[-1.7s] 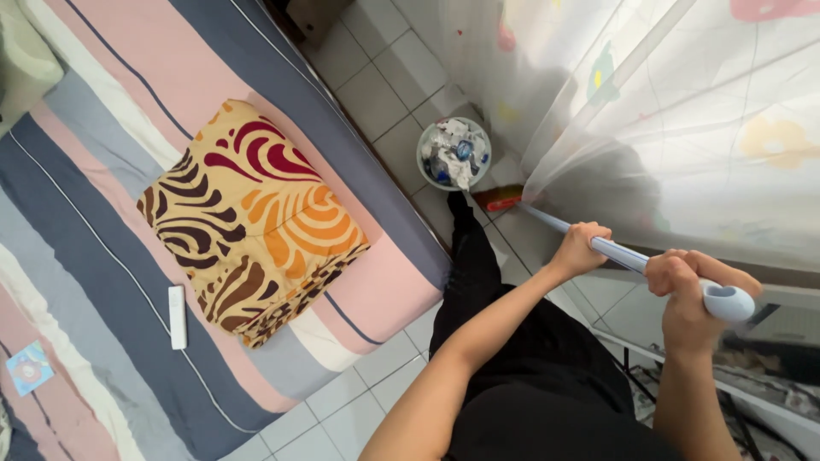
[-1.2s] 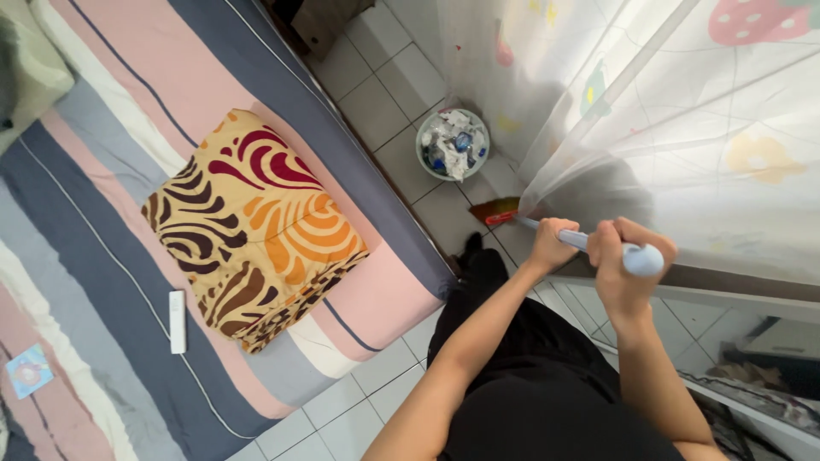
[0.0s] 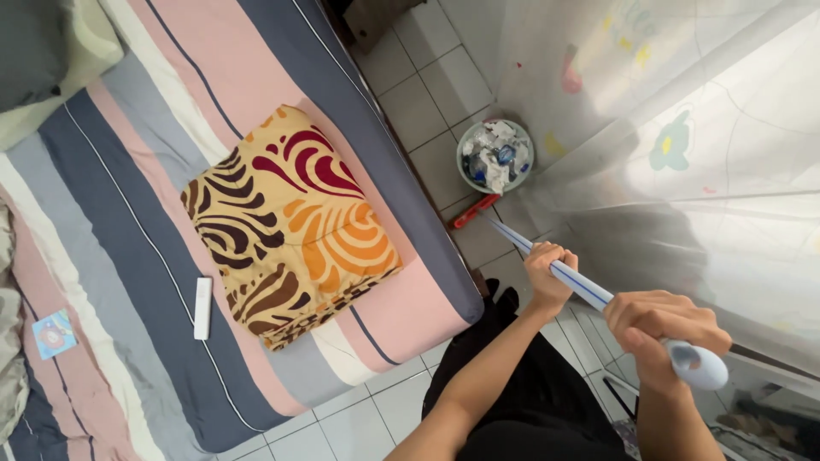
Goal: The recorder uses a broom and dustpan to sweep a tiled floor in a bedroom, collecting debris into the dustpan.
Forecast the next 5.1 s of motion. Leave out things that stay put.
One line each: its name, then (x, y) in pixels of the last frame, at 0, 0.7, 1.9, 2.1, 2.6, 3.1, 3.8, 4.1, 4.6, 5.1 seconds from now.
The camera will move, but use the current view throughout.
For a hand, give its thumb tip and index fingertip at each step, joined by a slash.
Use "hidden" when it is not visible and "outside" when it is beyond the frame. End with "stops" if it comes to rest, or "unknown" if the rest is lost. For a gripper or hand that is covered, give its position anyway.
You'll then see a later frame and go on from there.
broom with pale blue handle and red head: (559, 269) (503, 211) (557, 414) outside outside (547, 438) outside outside outside outside
left hand: (568, 251)/(555, 269) (515, 200)/(510, 213) (560, 401)/(554, 394) (567, 458)/(564, 452) outside (526, 418)/(534, 416) outside outside outside outside
right hand: (629, 322)/(646, 349) (572, 264)/(586, 283) outside outside outside outside outside outside outside outside

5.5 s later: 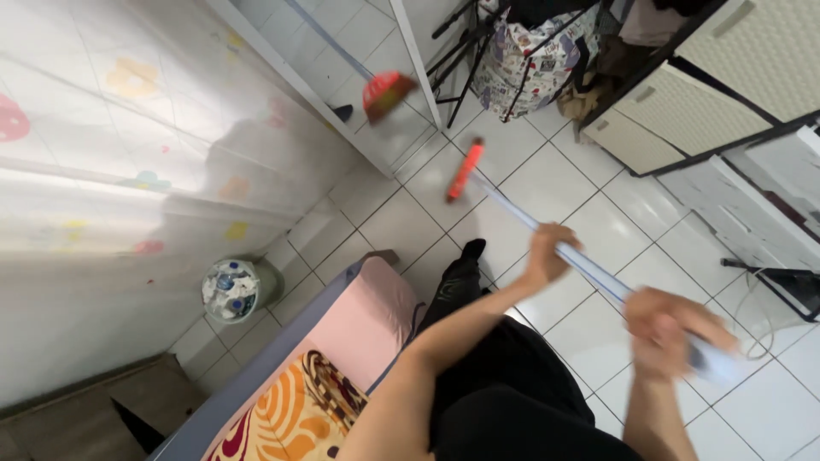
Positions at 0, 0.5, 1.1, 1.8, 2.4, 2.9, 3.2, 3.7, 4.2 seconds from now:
broom with pale blue handle and red head: (556, 246) (569, 215) (636, 226) (682, 233) (779, 262) (703, 235) (786, 316) outside outside
left hand: (580, 248)/(574, 243) (576, 236)/(580, 225) (644, 258)/(639, 253) (655, 269)/(671, 257) (737, 292)/(717, 283) (661, 251)/(674, 243) (727, 323)/(728, 322) (791, 415)/(797, 405) (813, 436)/(808, 430)
right hand: (668, 314)/(664, 336) (653, 235)/(637, 246) (705, 286)/(689, 303) (809, 264)/(791, 276) outside (818, 305)/(800, 307) outside outside outside

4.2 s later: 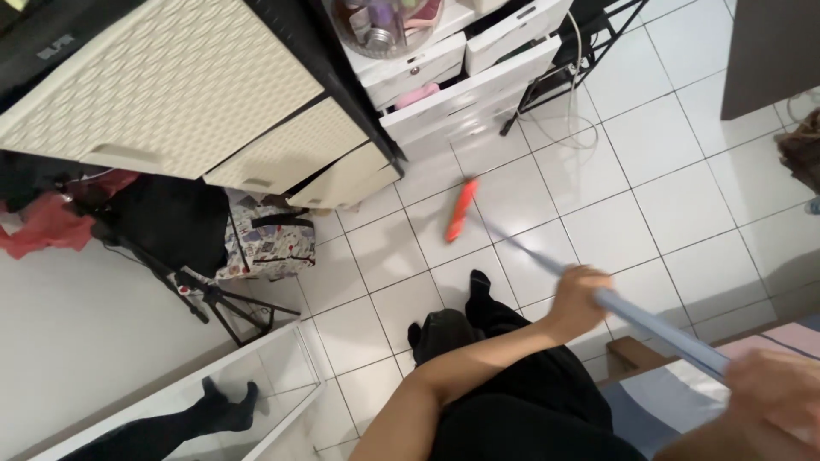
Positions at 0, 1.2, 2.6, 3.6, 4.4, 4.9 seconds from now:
broom with pale blue handle and red head: (587, 289) (571, 204) (481, 317) (475, 363) (632, 403) (550, 428)
left hand: (612, 298)/(605, 302) (589, 208)/(576, 213) (462, 312)/(465, 311) (439, 355)/(443, 343) (595, 375)/(595, 379) (532, 436)/(524, 425)
right hand: (754, 421)/(763, 413) (528, 263)/(538, 280) (442, 377)/(428, 367) (519, 365)/(501, 369) outside (615, 392)/(599, 403)

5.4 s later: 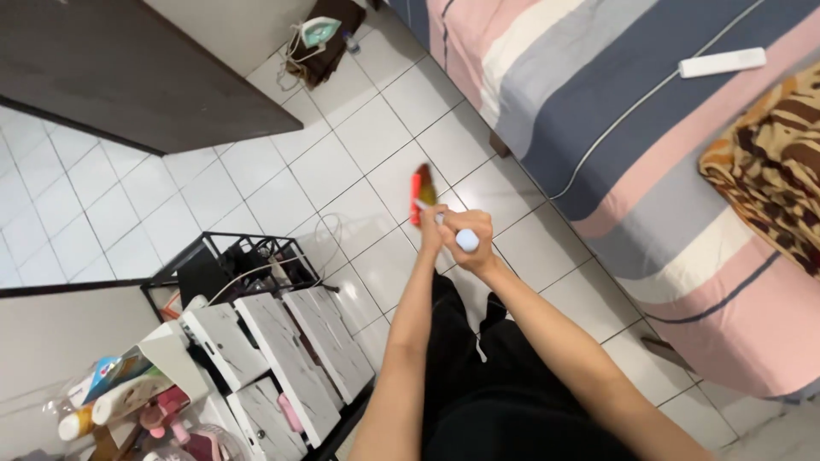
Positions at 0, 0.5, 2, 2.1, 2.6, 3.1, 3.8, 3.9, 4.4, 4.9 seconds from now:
broom with pale blue handle and red head: (437, 216) (482, 198) (330, 166) (310, 164) (333, 74) (347, 61) (268, 18) outside (339, 54) (239, 21)
left hand: (448, 213)/(443, 219) (502, 204)/(503, 207) (359, 170)/(354, 181) (343, 169)/(339, 178) (380, 85)/(381, 99) (388, 82)/(379, 81) (304, 48)/(305, 59) (321, 32)/(321, 44) (376, 68)/(377, 82) (268, 35)/(263, 42)
right hand: (443, 226)/(454, 238) (506, 149)/(514, 189) (305, 145)/(324, 160) (296, 141)/(315, 158) (257, 10)/(281, 32) (296, 21)/(320, 28) outside outside (253, 48)/(260, 43) (193, 33)/(205, 27)

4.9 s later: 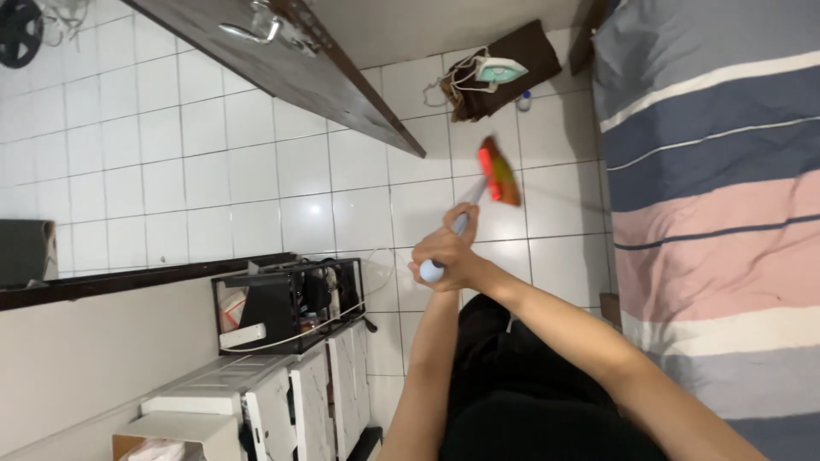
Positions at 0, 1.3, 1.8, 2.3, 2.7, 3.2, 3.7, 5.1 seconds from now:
broom with pale blue handle and red head: (461, 222) (532, 192) (549, 112) (526, 117) (478, 139) (453, 190) (506, 105) outside
left hand: (477, 217)/(466, 211) (548, 188)/(546, 205) (560, 112)/(559, 130) (529, 118)/(529, 139) (484, 133)/(487, 150) (464, 192)/(455, 191) (509, 103)/(506, 113) outside
right hand: (413, 265)/(430, 267) (455, 207)/(461, 206) (488, 124)/(498, 121) (473, 164)/(483, 158) (442, 189)/(453, 182) (455, 228)/(475, 216) (579, 22)/(600, 52) outside

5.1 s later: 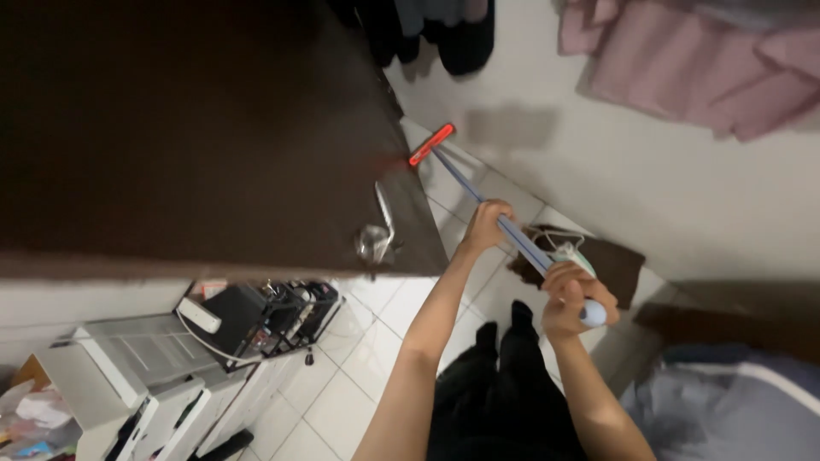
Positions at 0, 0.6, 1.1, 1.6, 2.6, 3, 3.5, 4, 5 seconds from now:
broom with pale blue handle and red head: (502, 223) (539, 244) (553, 305) (513, 277) (473, 437) (445, 372) (443, 450) (374, 270) (379, 329)
left hand: (514, 222)/(507, 220) (547, 256)/(540, 252) (571, 304)/(559, 303) (538, 272)/(518, 277) (507, 397)/(490, 408) (474, 348)/(456, 355) (476, 411)/(460, 424) (407, 243)/(401, 259) (412, 313)/(396, 319)
right hand: (571, 279)/(564, 293) (605, 260)/(591, 282) (622, 398)/(625, 394) (524, 312)/(522, 329) outside (426, 445)/(439, 458) outside (330, 362)/(349, 360) (340, 390)/(347, 392)

